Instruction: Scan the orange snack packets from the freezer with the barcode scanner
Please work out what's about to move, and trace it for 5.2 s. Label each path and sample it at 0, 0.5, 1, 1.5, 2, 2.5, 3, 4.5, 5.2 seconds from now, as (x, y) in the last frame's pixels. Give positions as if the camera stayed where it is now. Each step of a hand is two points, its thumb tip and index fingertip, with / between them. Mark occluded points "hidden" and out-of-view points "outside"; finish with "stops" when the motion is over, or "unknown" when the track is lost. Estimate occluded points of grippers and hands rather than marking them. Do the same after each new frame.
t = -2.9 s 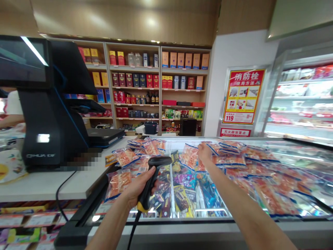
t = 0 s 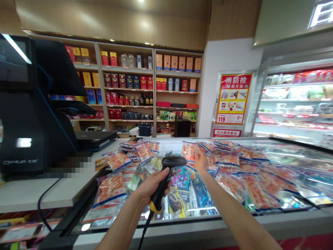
black and yellow barcode scanner: (164, 180) (169, 176) (165, 173) (169, 172) (164, 174) (83, 186) (78, 189) (124, 185) (151, 175)
orange snack packet with blue edges: hidden (195, 151) (205, 150) (199, 149) hidden hidden hidden hidden hidden
orange snack packet with blue edges: (110, 189) (110, 189) (110, 189) (110, 189) (110, 189) (105, 189) (106, 189) hidden (190, 155)
left hand: (169, 168)/(172, 176) (173, 165)/(175, 173) (170, 161)/(170, 170) (172, 161)/(174, 169) (164, 162)/(166, 167) (83, 173)/(94, 178) (78, 176)/(89, 179) (127, 169)/(132, 177) (153, 163)/(158, 170)

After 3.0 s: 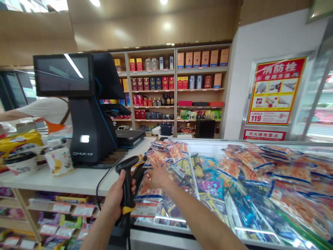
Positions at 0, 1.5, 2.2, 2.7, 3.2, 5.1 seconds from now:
black and yellow barcode scanner: (127, 183) (169, 186) (194, 178) (211, 183) (201, 177) (180, 187)
orange snack packet with blue edges: (149, 186) hidden (232, 160) (231, 161) (247, 155) hidden
left hand: (126, 171)/(133, 174) (170, 170)/(174, 179) (195, 166)/(200, 174) (214, 170)/(218, 181) (203, 164)/(207, 173) (181, 172)/(186, 179)

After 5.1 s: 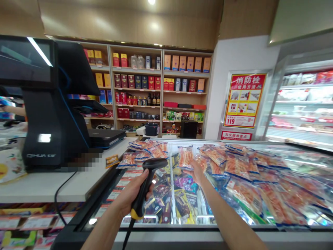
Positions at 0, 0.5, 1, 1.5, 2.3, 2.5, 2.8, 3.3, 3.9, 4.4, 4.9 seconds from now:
black and yellow barcode scanner: (147, 185) (159, 179) (155, 175) (148, 171) (143, 168) (144, 169) (150, 170) (162, 177) (146, 161) (136, 162) (137, 163)
orange snack packet with blue edges: hidden (188, 159) (204, 145) (216, 147) hidden hidden hidden hidden hidden hidden hidden
orange snack packet with blue edges: hidden hidden hidden hidden (159, 155) (159, 157) (178, 148) (186, 151) (187, 150) (190, 154) (190, 154)
left hand: (149, 170)/(155, 177) (162, 165)/(169, 174) (157, 162)/(163, 169) (149, 160)/(154, 167) (141, 159)/(150, 163) (143, 160)/(151, 164) (151, 159)/(157, 166) (164, 166)/(169, 174) (148, 153)/(150, 160) (136, 154)/(142, 161) (138, 154)/(144, 161)

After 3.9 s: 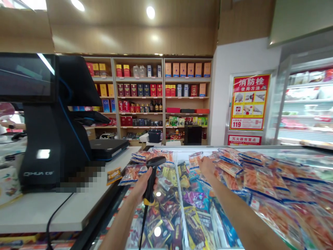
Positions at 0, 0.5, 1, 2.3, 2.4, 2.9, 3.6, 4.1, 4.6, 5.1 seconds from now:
black and yellow barcode scanner: (152, 178) (140, 179) (141, 181) (139, 197) (136, 197) (113, 207) (122, 205) (145, 208) (147, 203) (134, 206)
orange snack packet with blue edges: (167, 156) (167, 156) (168, 157) (204, 161) (201, 162) (197, 167) (197, 167) hidden hidden hidden
orange snack packet with blue edges: hidden hidden hidden (156, 159) (156, 159) (156, 159) (164, 171) (182, 162) (199, 155) (208, 161)
left hand: (153, 168)/(157, 176) (140, 169)/(147, 177) (142, 170)/(149, 177) (142, 182)/(146, 195) (137, 184)/(141, 198) (117, 191)/(122, 203) (125, 189)/(132, 198) (148, 191)/(155, 201) (152, 187)/(157, 196) (139, 188)/(144, 197)
right hand: (200, 160)/(201, 162) (189, 156)/(189, 155) (175, 161)/(174, 162) (213, 161)/(213, 159) (206, 162)/(205, 158) (155, 175)/(156, 170) (177, 174)/(176, 172) (194, 171)/(190, 167) (209, 166)/(207, 163) (185, 170)/(183, 166)

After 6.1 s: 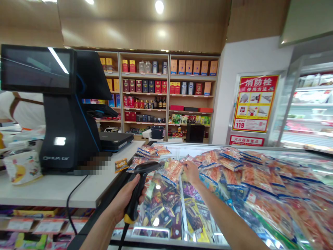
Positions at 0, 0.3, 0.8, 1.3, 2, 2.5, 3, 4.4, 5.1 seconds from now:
black and yellow barcode scanner: (137, 190) (151, 194) (163, 199) (165, 197) (148, 198) (113, 203) (101, 204) (166, 194) (139, 197)
orange snack packet with blue edges: (173, 170) (192, 170) (206, 168) (213, 167) (212, 163) hidden hidden hidden hidden
orange snack packet with blue edges: hidden hidden hidden hidden hidden (148, 166) (144, 167) (196, 156) (202, 162)
left hand: (142, 175)/(145, 186) (154, 180)/(159, 190) (167, 184)/(169, 197) (169, 182)/(171, 195) (153, 182)/(157, 192) (118, 187)/(119, 202) (106, 188)/(108, 202) (169, 178)/(174, 188) (144, 181)/(148, 189)
right hand: (186, 167)/(183, 165) (201, 164)/(198, 161) (211, 161)/(207, 159) (218, 161)/(213, 158) (216, 160)/(211, 158) (151, 170)/(152, 168) (147, 173)/(147, 172) (206, 167)/(205, 165) (201, 164)/(199, 158)

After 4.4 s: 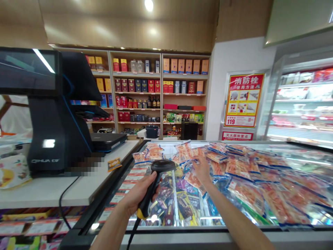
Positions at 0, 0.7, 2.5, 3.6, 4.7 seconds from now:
black and yellow barcode scanner: (153, 185) (129, 190) (134, 194) (153, 179) (113, 184)
orange snack packet with blue edges: (185, 151) (190, 157) hidden hidden hidden
orange snack packet with blue edges: (154, 151) (154, 151) (170, 150) (213, 139) hidden
left hand: (156, 171)/(162, 181) (133, 176)/(138, 184) (138, 178)/(144, 187) (156, 168)/(160, 175) (114, 174)/(119, 186)
right hand: (194, 161)/(193, 159) (189, 158)/(188, 153) (176, 150)/(177, 149) (219, 138)/(219, 139) (150, 152)/(149, 153)

